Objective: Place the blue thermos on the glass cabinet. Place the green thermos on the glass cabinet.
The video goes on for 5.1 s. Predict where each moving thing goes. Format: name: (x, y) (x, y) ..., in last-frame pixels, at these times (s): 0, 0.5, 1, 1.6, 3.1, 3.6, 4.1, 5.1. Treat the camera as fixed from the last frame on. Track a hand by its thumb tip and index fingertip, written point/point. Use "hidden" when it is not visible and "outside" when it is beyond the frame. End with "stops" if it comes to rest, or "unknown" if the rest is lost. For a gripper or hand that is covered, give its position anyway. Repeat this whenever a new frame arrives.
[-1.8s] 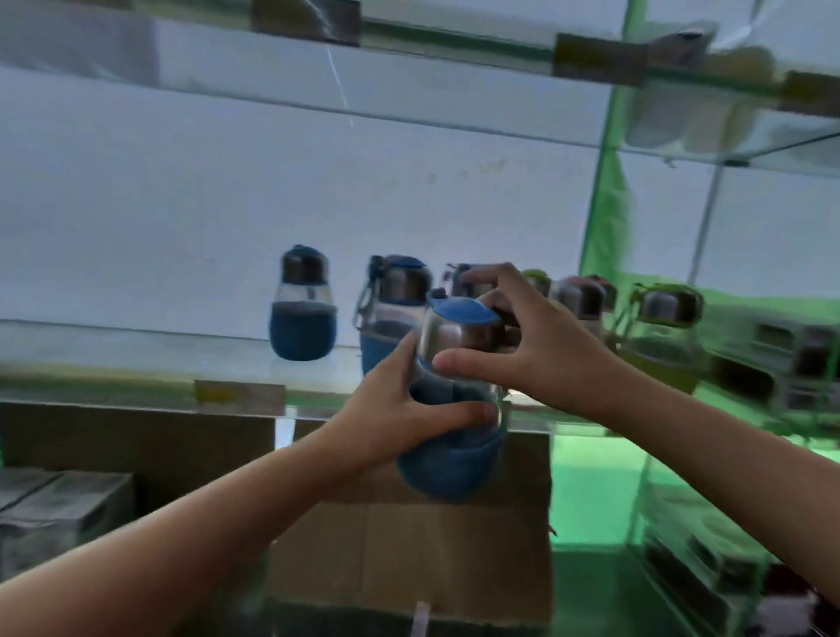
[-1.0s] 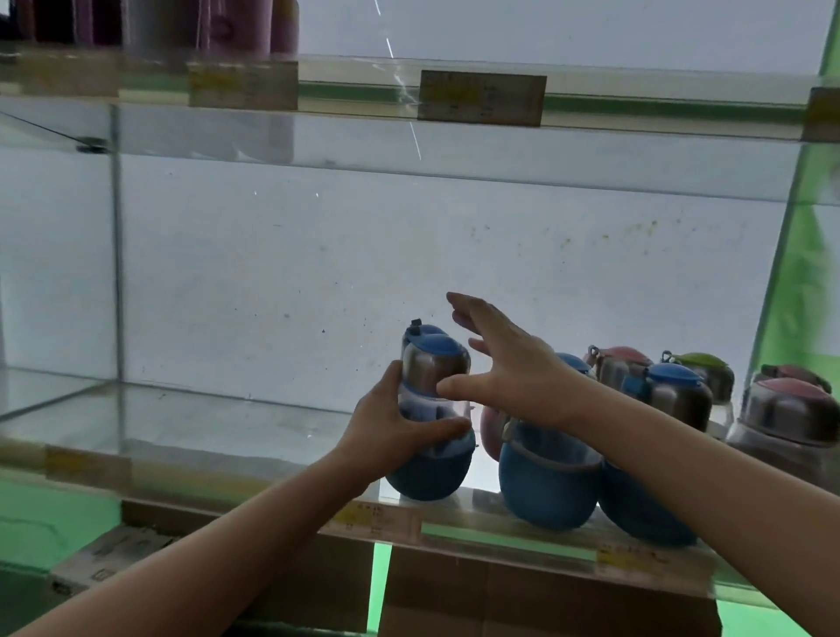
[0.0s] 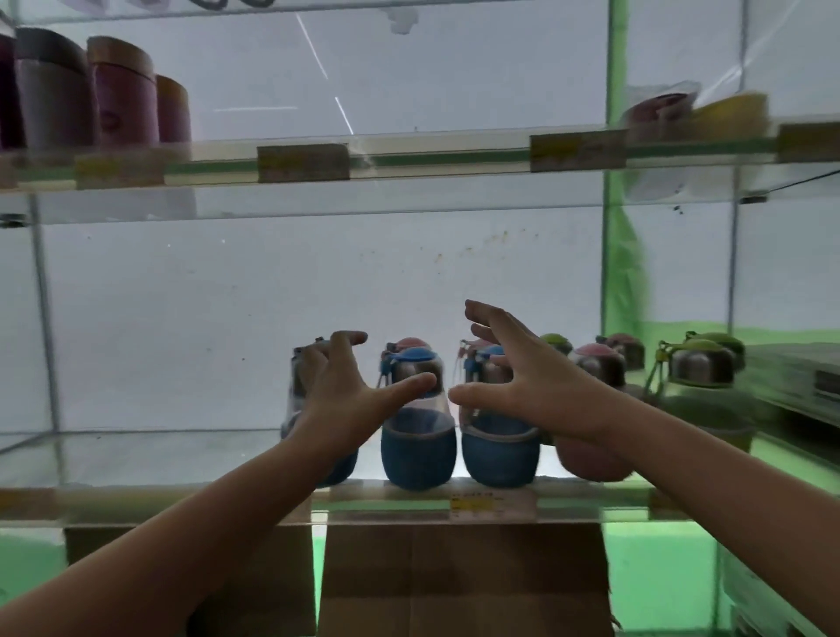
green thermos: hidden hidden hidden hidden hidden hidden outside (265, 446)
left hand: (430, 381)/(366, 327) (819, 488)/(698, 402) outside unknown
right hand: (441, 394)/(458, 297) (787, 502)/(777, 380) outside unknown

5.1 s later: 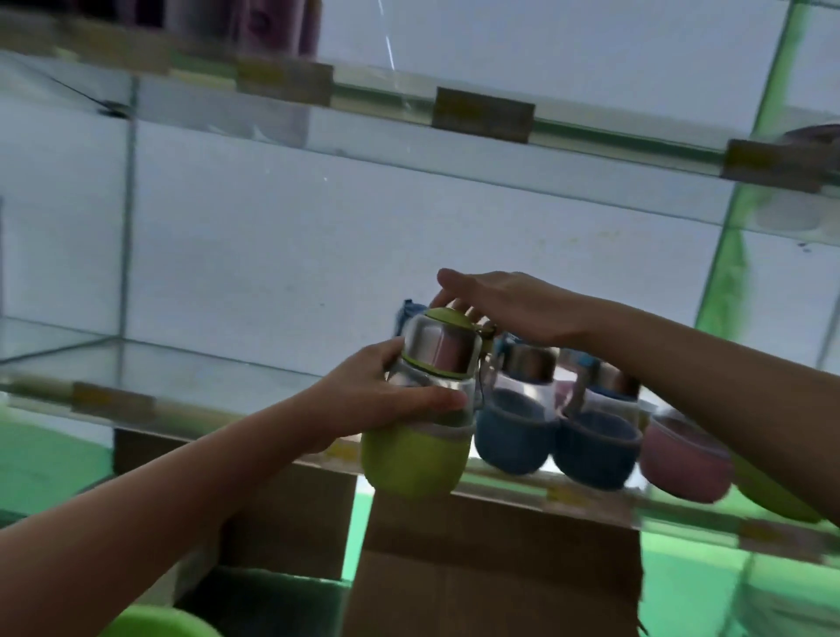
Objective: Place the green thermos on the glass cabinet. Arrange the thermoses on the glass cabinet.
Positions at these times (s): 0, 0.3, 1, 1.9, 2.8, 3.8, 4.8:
green thermos: (424, 405) (337, 356) (338, 354) (342, 350) (342, 350) (342, 350) hidden
green thermos: (777, 483) (777, 483) (777, 483) (777, 483) (777, 483) (788, 454) (774, 457)
left hand: (465, 401)/(455, 364) (368, 343)/(366, 318) (373, 340)/(353, 324) (529, 304)/(476, 260) outside/(757, 310) (824, 396)/(784, 351) outside/(788, 378)
right hand: (437, 266)/(421, 306) (369, 225)/(354, 268) (380, 252)/(383, 279) (552, 270)/(527, 282) outside/(817, 312) (806, 400)/(765, 366) (817, 381)/(797, 366)

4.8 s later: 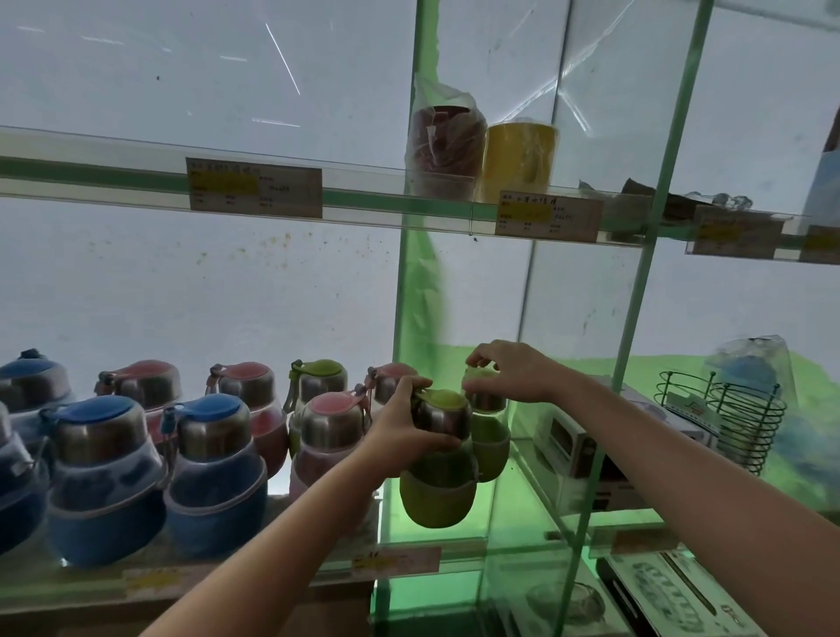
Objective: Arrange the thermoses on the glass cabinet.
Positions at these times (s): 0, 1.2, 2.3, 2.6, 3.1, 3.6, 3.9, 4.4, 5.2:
green thermos: (440, 460) (441, 460) (489, 463) stops
green thermos: (486, 426) (473, 414) (468, 406) (468, 406) (472, 404) (471, 402) (456, 418) stops
left hand: (460, 447)/(438, 384) (459, 449)/(436, 391) (495, 494)/(466, 439) (502, 487)/(476, 438) (502, 487)/(474, 434) (502, 490)/(474, 432) (503, 486)/(465, 427) (367, 373)/(359, 346) (331, 396)/(320, 391)
right hand: (460, 384)/(465, 362) (469, 394)/(458, 358) (502, 439)/(480, 401) (501, 438)/(479, 399) (468, 375)/(463, 364) (464, 389)/(452, 358) (436, 365)/(432, 334) (374, 368)/(367, 357) (298, 433)/(330, 407)

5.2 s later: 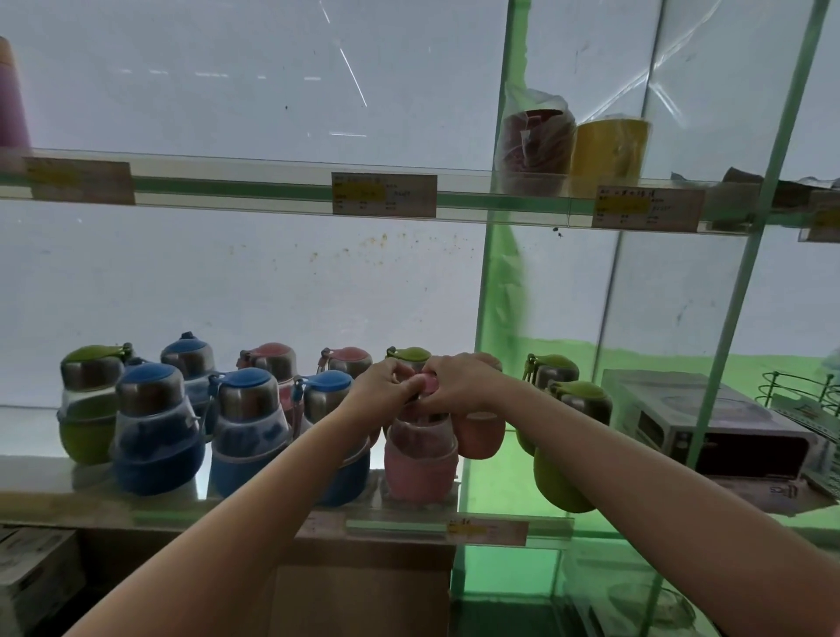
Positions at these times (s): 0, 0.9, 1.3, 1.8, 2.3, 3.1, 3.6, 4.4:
pink thermos: (421, 440) (475, 442) (435, 441) (411, 441) stops
green thermos: (409, 368) (409, 368) (409, 368) (406, 373) (402, 377) (476, 315) (492, 425) (494, 440)
pink thermos: (479, 412) (479, 412) (479, 412) (479, 412) (479, 412) (479, 412) (479, 412) (446, 391)
left hand: (429, 376)/(416, 374) (436, 422)/(437, 408) (404, 371)/(412, 362) (381, 365)/(396, 348) (378, 359)/(383, 331) (418, 363)/(403, 339) (476, 357)/(454, 334) (447, 380)/(454, 342)
right hand: (402, 407)/(425, 388) (481, 416)/(464, 393) (440, 414)/(420, 383) (407, 383)/(399, 371) (398, 377)/(398, 360) (465, 290)/(464, 260) (481, 403)/(469, 364) (483, 419)/(470, 381)

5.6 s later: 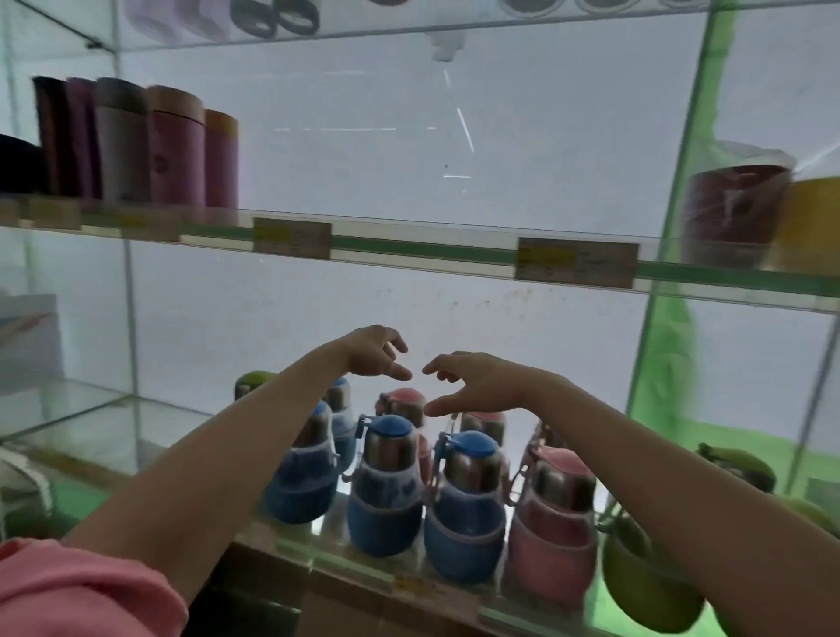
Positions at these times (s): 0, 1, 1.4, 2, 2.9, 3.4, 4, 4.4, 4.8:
green thermos: (255, 391) (249, 411) (287, 362) (406, 349) (654, 392) (668, 420) (639, 440) (642, 457) (635, 463)
left hand: (412, 375)/(404, 350) (276, 392)/(272, 363) (307, 356)/(303, 322) (403, 381)/(417, 332) (658, 392)/(652, 340) (698, 385)/(649, 352) (651, 412)/(629, 425) (598, 447)/(613, 424) (584, 450)/(599, 429)
right hand: (420, 407)/(418, 371) (355, 375)/(349, 352) (398, 378)/(392, 349) (509, 406)/(499, 372) (684, 434)/(686, 364) (667, 435)/(675, 373) (615, 438)/(635, 413) (645, 450)/(640, 433) (613, 457)/(643, 434)

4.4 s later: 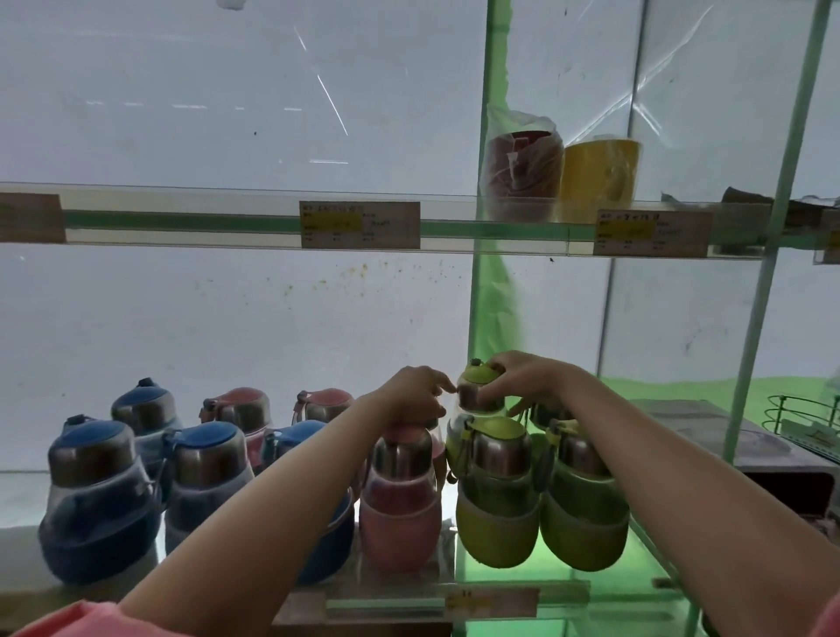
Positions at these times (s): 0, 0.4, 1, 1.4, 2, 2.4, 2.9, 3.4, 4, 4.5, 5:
green thermos: (478, 411) (475, 418) (475, 433) (478, 435) (477, 435) (480, 435) stops
left hand: (440, 410)/(455, 386) (430, 416)/(445, 392) (430, 419)/(442, 394) (430, 419)/(442, 394) (422, 405)/(431, 399) (426, 411)/(438, 398) (428, 418)/(438, 395) (443, 418)/(454, 374) (441, 404)/(455, 375) (395, 396)/(401, 372) (345, 412)/(355, 398)
right hand: (478, 404)/(476, 390) (454, 417)/(482, 390) (484, 417)/(462, 387) (472, 413)/(476, 377) (474, 413)/(468, 382) (478, 408)/(475, 381) (488, 460)/(473, 420) (490, 463)/(470, 415) (567, 466)/(552, 415) (543, 456)/(528, 397) (385, 463)/(384, 418)

